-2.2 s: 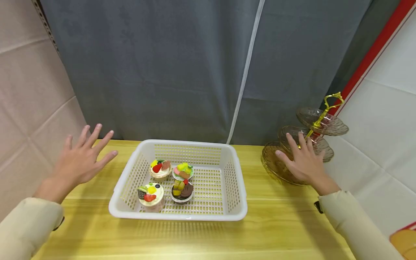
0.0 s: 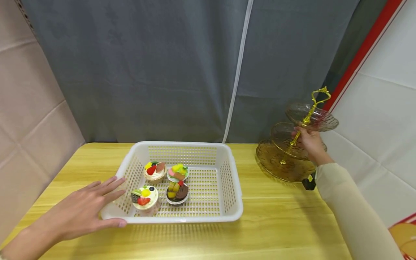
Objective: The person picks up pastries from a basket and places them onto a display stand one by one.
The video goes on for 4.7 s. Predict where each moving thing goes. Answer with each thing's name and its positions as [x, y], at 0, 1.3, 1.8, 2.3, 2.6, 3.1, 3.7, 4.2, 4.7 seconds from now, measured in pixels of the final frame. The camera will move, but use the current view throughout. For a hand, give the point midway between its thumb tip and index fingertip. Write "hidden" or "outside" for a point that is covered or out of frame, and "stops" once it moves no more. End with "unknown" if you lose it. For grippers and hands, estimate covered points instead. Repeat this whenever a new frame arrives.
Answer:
three-tier amber and gold display stand: [293, 142] [269, 146] [265, 148] stops
right hand: [299, 127] [270, 131] [265, 135] [272, 143] [268, 143] [232, 144] [192, 160] [177, 178] [173, 189]

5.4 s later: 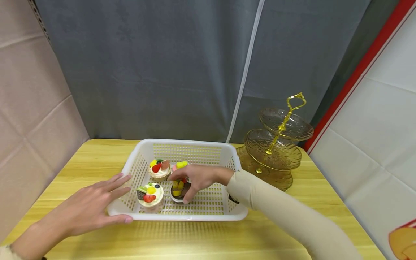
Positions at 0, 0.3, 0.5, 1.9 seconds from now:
chocolate cupcake with yellow fruit and brown cookie: [181, 191] [177, 192] [177, 192] [174, 182]
right hand: [175, 193] [174, 195] [173, 196] [169, 187]

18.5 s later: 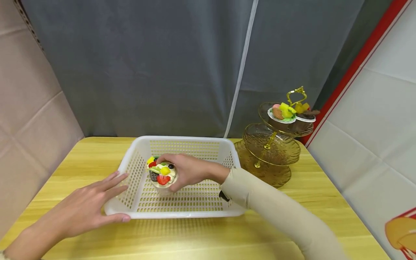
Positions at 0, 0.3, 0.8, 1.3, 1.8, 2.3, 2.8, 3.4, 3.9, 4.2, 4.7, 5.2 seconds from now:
white cream cupcake with strawberry, blueberry and kiwi: [164, 177] [180, 167] [201, 152] [231, 148] [250, 143] [259, 143] [264, 143] [272, 145] [284, 146] stops
right hand: [160, 180] [175, 169] [197, 154] [227, 148] [248, 142] [258, 140] [262, 140] [271, 143] [282, 147] [285, 147] [291, 146] [286, 151]

